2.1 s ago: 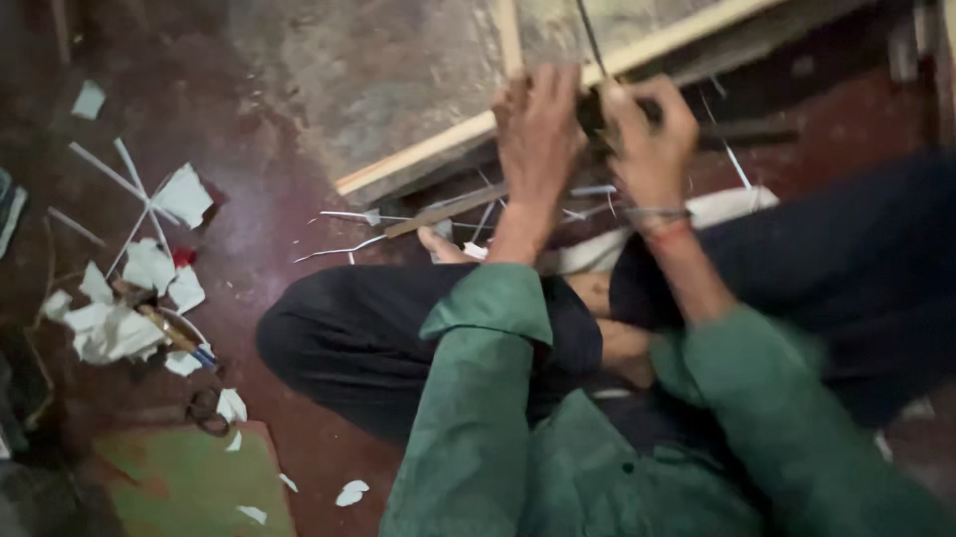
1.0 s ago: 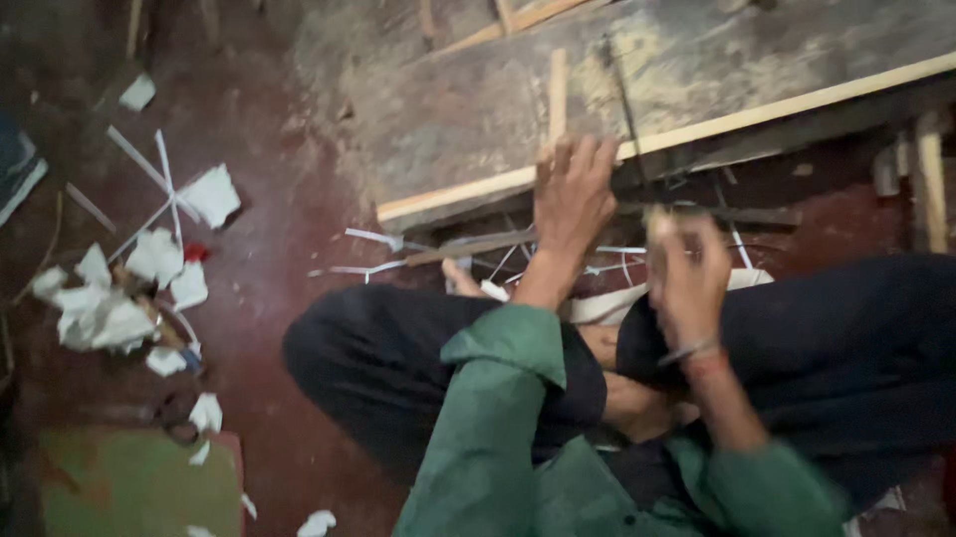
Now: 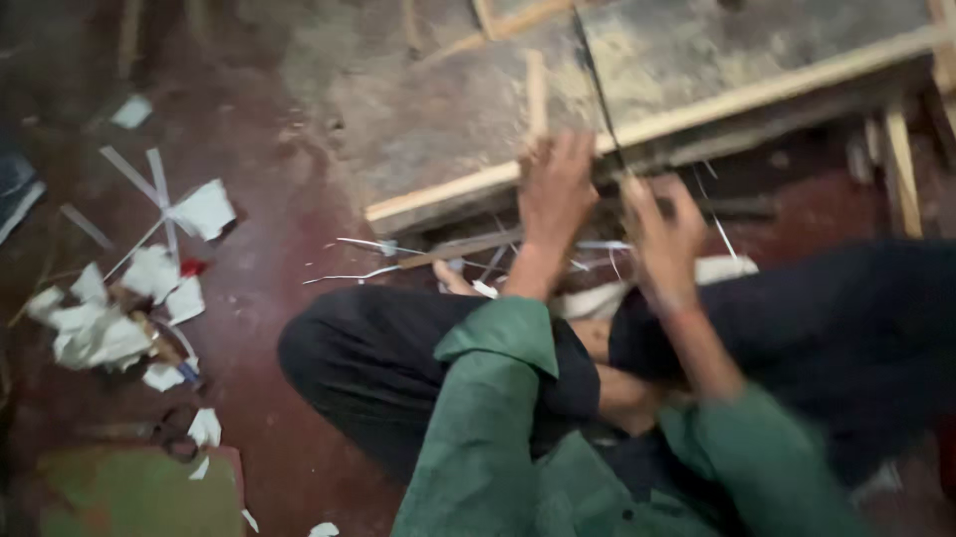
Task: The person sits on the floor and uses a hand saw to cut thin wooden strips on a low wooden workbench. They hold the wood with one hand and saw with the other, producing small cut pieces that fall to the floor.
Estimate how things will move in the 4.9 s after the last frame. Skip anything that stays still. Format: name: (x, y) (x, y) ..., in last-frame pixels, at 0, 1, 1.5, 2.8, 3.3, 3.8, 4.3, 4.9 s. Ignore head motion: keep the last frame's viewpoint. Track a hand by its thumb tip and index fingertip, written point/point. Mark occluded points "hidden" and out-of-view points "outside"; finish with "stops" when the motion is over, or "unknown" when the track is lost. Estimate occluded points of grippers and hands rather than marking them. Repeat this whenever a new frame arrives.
hand saw with wrapped handle: (612, 134) (605, 123) (606, 128) (604, 144) (598, 152) (591, 114) (598, 130) (593, 134)
long pale wooden strip: (669, 119) (666, 100) (665, 101) (659, 102) (650, 118) (621, 108) (641, 121) (633, 111)
short flat wooden slat: (536, 119) (536, 119) (536, 119) (536, 119) (518, 105) (520, 91) (524, 96) (520, 70)
left hand: (576, 167)/(586, 133) (566, 154)/(577, 122) (564, 155)/(574, 119) (562, 154)/(572, 118) (527, 100)/(497, 103) (528, 116)/(502, 95) (529, 112)/(495, 72) (537, 110)/(514, 93)
right hand: (638, 181)/(634, 189) (627, 168)/(630, 167) (630, 184)/(628, 185) (629, 207)/(631, 206) (626, 220)/(629, 218) (620, 181)/(620, 184) (614, 162)/(614, 164) (622, 198)/(625, 195)

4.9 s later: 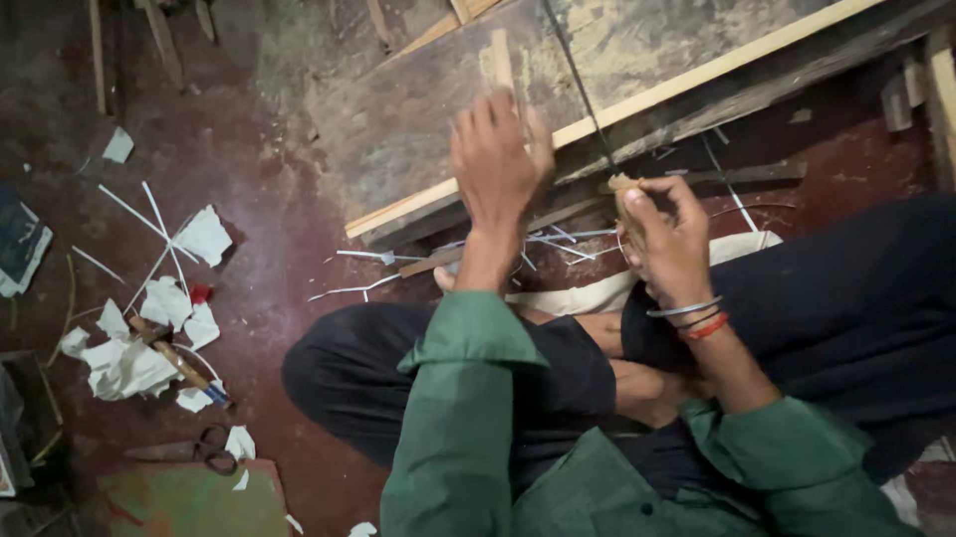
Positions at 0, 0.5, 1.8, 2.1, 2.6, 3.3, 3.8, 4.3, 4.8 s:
hand saw with wrapped handle: (597, 131) (600, 128) (600, 132) (603, 136) (610, 134) (606, 129) (606, 127) (606, 128) (605, 154)
long pale wooden strip: (635, 104) (635, 104) (634, 107) (640, 105) (652, 103) (628, 96) (667, 113) (648, 108) (663, 107)
short flat wooden slat: (506, 87) (516, 86) (492, 94) (496, 103) (505, 122) stops
left hand: (535, 113)/(509, 98) (560, 142)/(548, 105) (547, 111)/(504, 57) (551, 116)/(517, 69) (566, 150)/(567, 118) (561, 152)/(563, 121) (566, 165)/(570, 125) (560, 156)/(557, 119) (554, 164)/(552, 116)
right hand: (633, 198)/(636, 194) (632, 194)/(634, 191) (633, 194)/(634, 194) (642, 205)/(643, 204) (637, 197)/(640, 196) (641, 191)/(643, 192) (627, 164)/(628, 165) (630, 180)/(633, 184) (627, 179)/(625, 183)

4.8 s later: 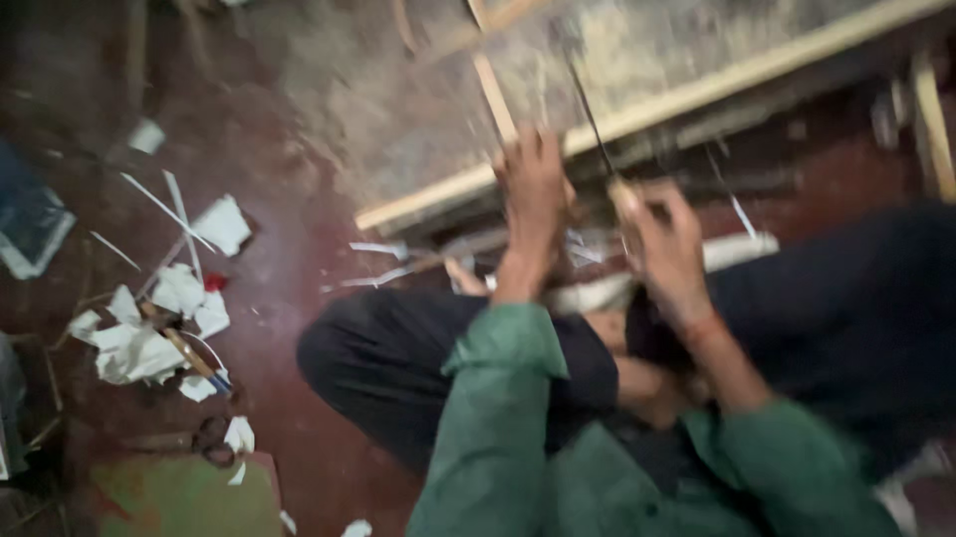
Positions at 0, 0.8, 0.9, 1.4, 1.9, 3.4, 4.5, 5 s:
hand saw with wrapped handle: (602, 149) (570, 100) (588, 143) (596, 139) (589, 130) (590, 78) (580, 121) (576, 112)
long pale wooden strip: (657, 107) (616, 87) (649, 113) (646, 114) (644, 107) (668, 97) (644, 105) (639, 84)
left hand: (553, 160)/(552, 114) (550, 173)/(549, 134) (538, 139)/(533, 94) (548, 171)/(553, 126) (562, 151)/(553, 129) (584, 145)/(547, 140) (556, 146)/(546, 125) (545, 151)/(547, 120)
right hand: (622, 173)/(620, 177) (600, 162)/(603, 170) (603, 152)/(605, 150) (616, 194)/(620, 198) (607, 198)/(617, 183) (595, 130)/(626, 91) (588, 181)/(602, 166) (587, 177)/(606, 162)

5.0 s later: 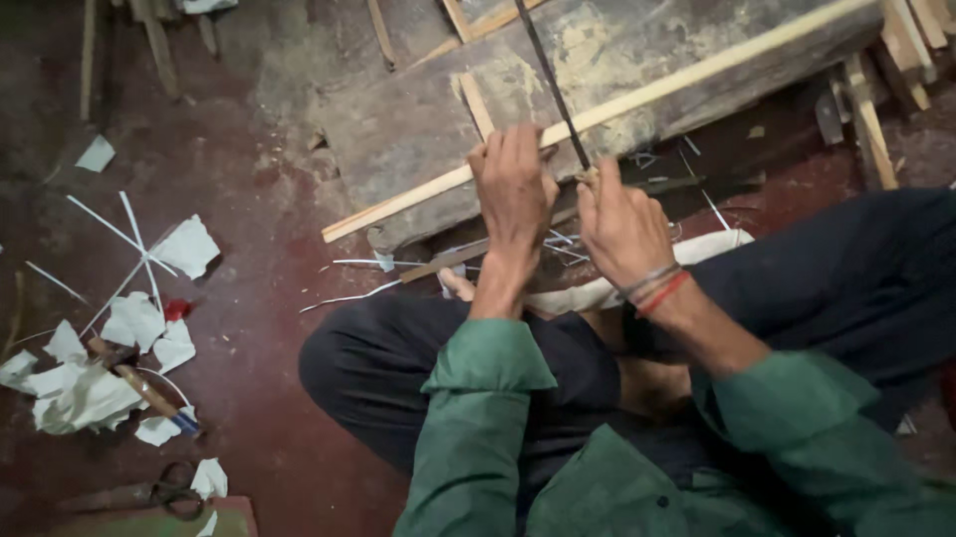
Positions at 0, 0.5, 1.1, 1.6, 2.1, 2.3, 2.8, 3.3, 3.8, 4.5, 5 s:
hand saw with wrapped handle: (571, 128) (571, 129) (575, 133) (594, 179) (676, 193) (583, 129) (573, 132) (583, 136) (593, 183) (677, 107) (680, 104)
long pale wooden strip: (627, 103) (614, 114) (654, 110) (646, 122) (638, 111) (643, 115) (629, 119) (629, 121) (633, 133) (625, 120) (622, 118)
left hand: (539, 167)/(543, 137) (553, 154)/(545, 138) (551, 166)/(550, 136) (550, 170)/(550, 146) (546, 178)/(544, 149) (552, 162)/(544, 144) (553, 159)/(545, 141) (558, 159)/(550, 141) (547, 169)/(545, 143) (551, 160)/(547, 141) (553, 155)/(545, 137)
right hand: (585, 189)/(600, 175) (580, 191)/(594, 170) (586, 199)/(599, 193) (604, 246)/(613, 245) (662, 296)/(660, 270) (595, 194)/(603, 187) (580, 192)/(593, 183) (581, 193)/(593, 186) (601, 242)/(608, 234) (629, 131)/(635, 136) (616, 124)/(626, 132)

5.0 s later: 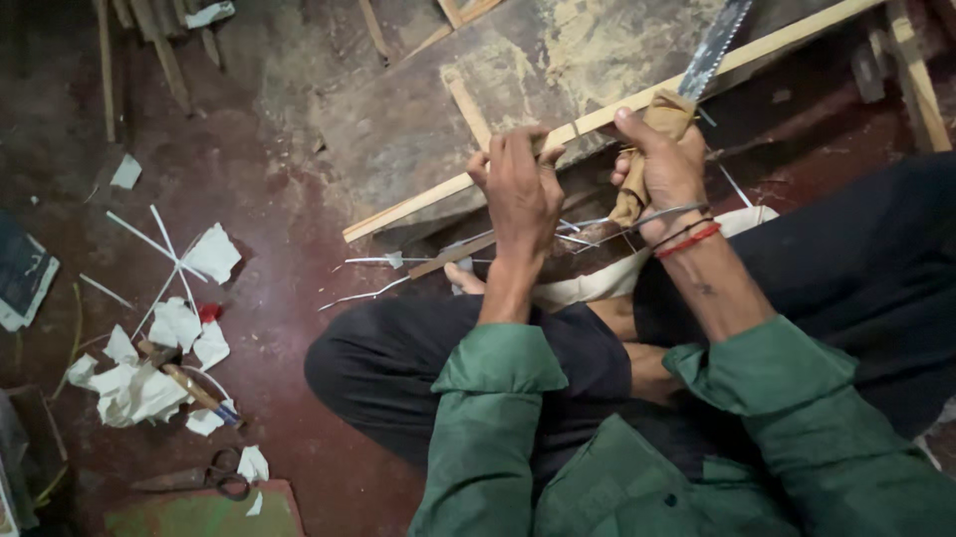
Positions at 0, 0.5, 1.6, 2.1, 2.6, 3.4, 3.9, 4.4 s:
hand saw with wrapped handle: (692, 87) (687, 87) (600, 173) (596, 175) (593, 151) (581, 147) (588, 170) (591, 149)
long pale wooden strip: (627, 107) (634, 105) (648, 108) (628, 110) (630, 96) (611, 105) (626, 120) (641, 128)
left hand: (555, 152)/(545, 135) (549, 151)/(539, 135) (547, 155)/(543, 127) (552, 159)/(544, 134) (545, 156)/(543, 128) (532, 146)/(535, 131) (535, 155)/(531, 125) (546, 153)/(540, 119)
right hand: (622, 114)/(634, 121) (624, 116)/(636, 120) (606, 238)/(616, 226) (629, 229)/(632, 218) (617, 206)/(618, 210) (613, 202)/(613, 212) (603, 190)/(605, 192) (603, 172)/(613, 178)

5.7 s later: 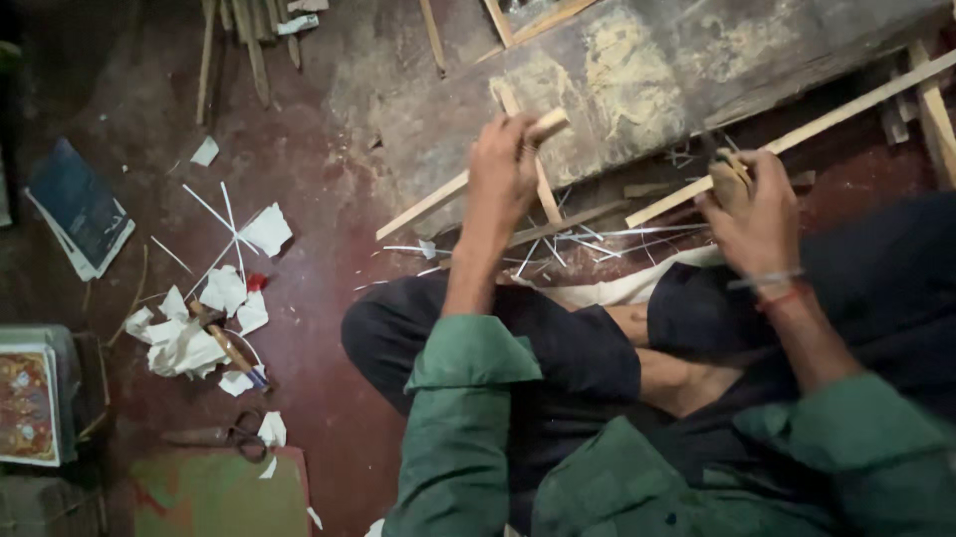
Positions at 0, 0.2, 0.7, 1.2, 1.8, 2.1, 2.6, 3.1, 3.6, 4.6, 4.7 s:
hand saw with wrapped handle: (720, 152) (679, 147) (817, 126) (821, 124) (655, 144) (599, 51) (634, 60) (679, 35) (688, 23) (662, 36) (664, 34)
long pale wooden strip: (814, 128) (831, 128) (808, 138) (824, 140) (801, 117) (734, 38) (692, 63) (676, 66) (682, 53) (663, 61) (660, 65)
short flat wooden slat: (535, 164) (535, 164) (535, 164) (535, 164) (535, 164) (535, 164) (530, 143) stops
medium-length pale wooden stick: (466, 179) (453, 178) (517, 135) outside hidden hidden hidden hidden hidden hidden hidden
left hand: (535, 135)/(535, 123) (498, 111)/(497, 94) (531, 152)/(538, 109) outside (531, 230)/(526, 219) (537, 220)/(534, 215) (545, 216)/(529, 221) (564, 200)/(568, 213) (567, 197)/(573, 207) (543, 247)/(532, 220) (531, 254)/(528, 228)
right hand: (699, 195)/(734, 164) (697, 203)/(717, 169) (747, 185)/(786, 160) (744, 191)/(782, 165) (706, 197)/(706, 152) (617, 93)/(629, 59) (631, 94)/(625, 60) (729, 69)/(722, 54) (736, 59)/(721, 30) (742, 62)/(727, 38) (734, 66)/(723, 44)

